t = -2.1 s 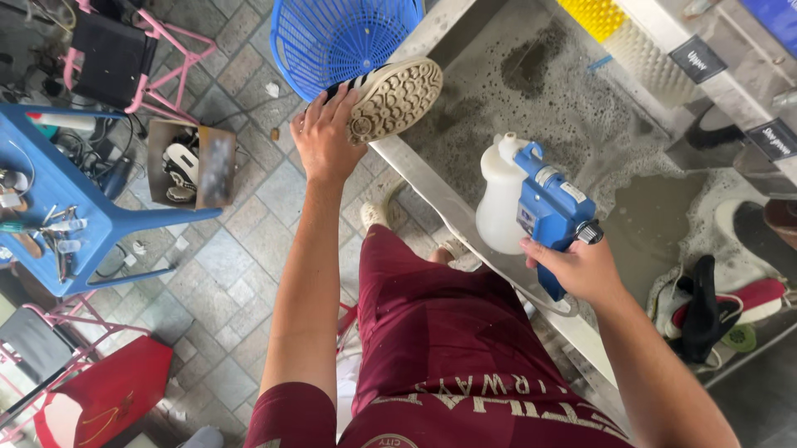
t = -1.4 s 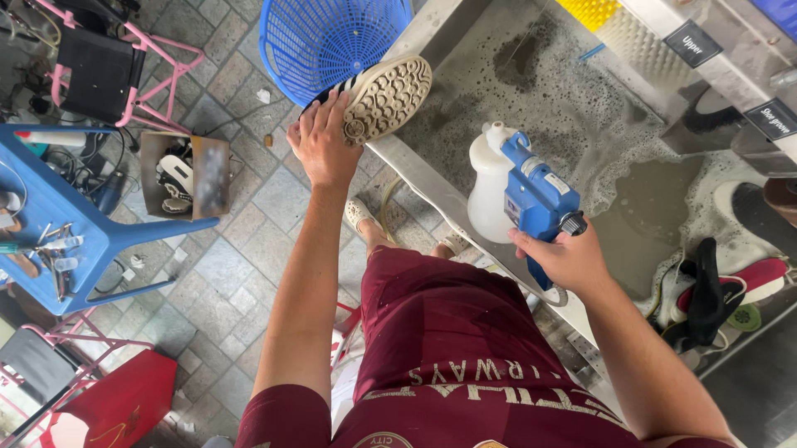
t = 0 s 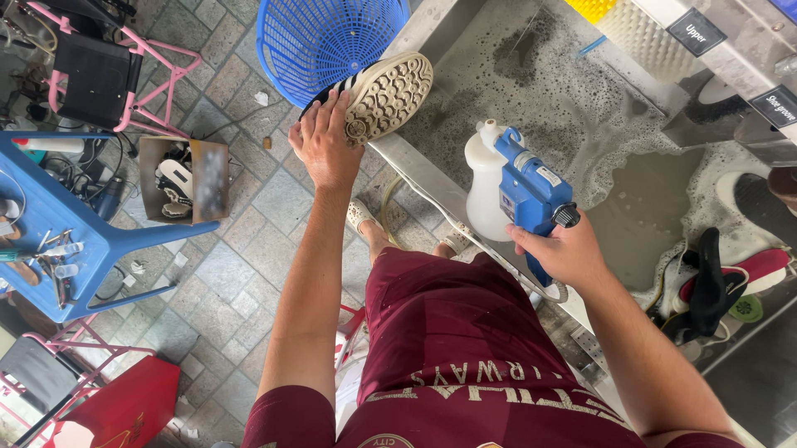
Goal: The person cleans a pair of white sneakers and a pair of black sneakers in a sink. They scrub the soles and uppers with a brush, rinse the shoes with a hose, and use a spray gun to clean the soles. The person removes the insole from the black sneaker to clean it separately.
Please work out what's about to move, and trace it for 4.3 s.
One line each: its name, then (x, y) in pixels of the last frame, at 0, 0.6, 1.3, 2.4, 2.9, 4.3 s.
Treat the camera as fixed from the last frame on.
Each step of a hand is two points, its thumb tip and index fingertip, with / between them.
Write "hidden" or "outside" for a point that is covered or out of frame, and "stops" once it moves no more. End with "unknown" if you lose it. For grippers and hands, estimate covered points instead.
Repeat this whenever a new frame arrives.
blue spray gun with white bottle: (522, 189) (518, 184) (516, 182) (512, 186) (511, 176) (505, 184)
right hand: (512, 231)/(516, 221) (507, 225)/(512, 209) (505, 225)/(509, 207) (502, 227)/(505, 211) (497, 217)/(504, 192) (496, 224)/(499, 207)

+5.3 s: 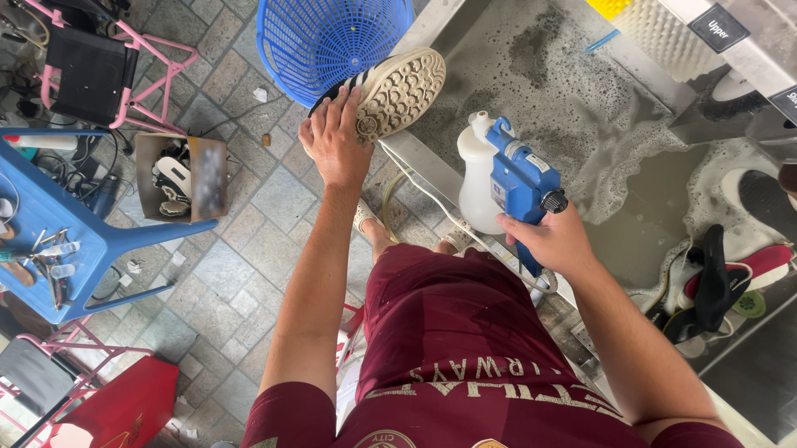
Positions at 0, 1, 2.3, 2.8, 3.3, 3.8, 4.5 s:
blue spray gun with white bottle: (513, 179) (504, 188) (510, 186) (519, 174) (513, 178) (507, 178) (496, 176)
left hand: (368, 143)/(355, 89) (369, 144)/(356, 89) (368, 141)/(356, 89) (370, 141)/(357, 89) (384, 139)/(365, 81) (381, 146)/(376, 78) (377, 154)/(372, 82)
right hand: (502, 219)/(506, 210) (497, 227)/(502, 223) (503, 225)/(508, 214) (510, 216)/(515, 203) (505, 217)/(509, 204) (490, 218)/(497, 211) (482, 213)/(486, 200)

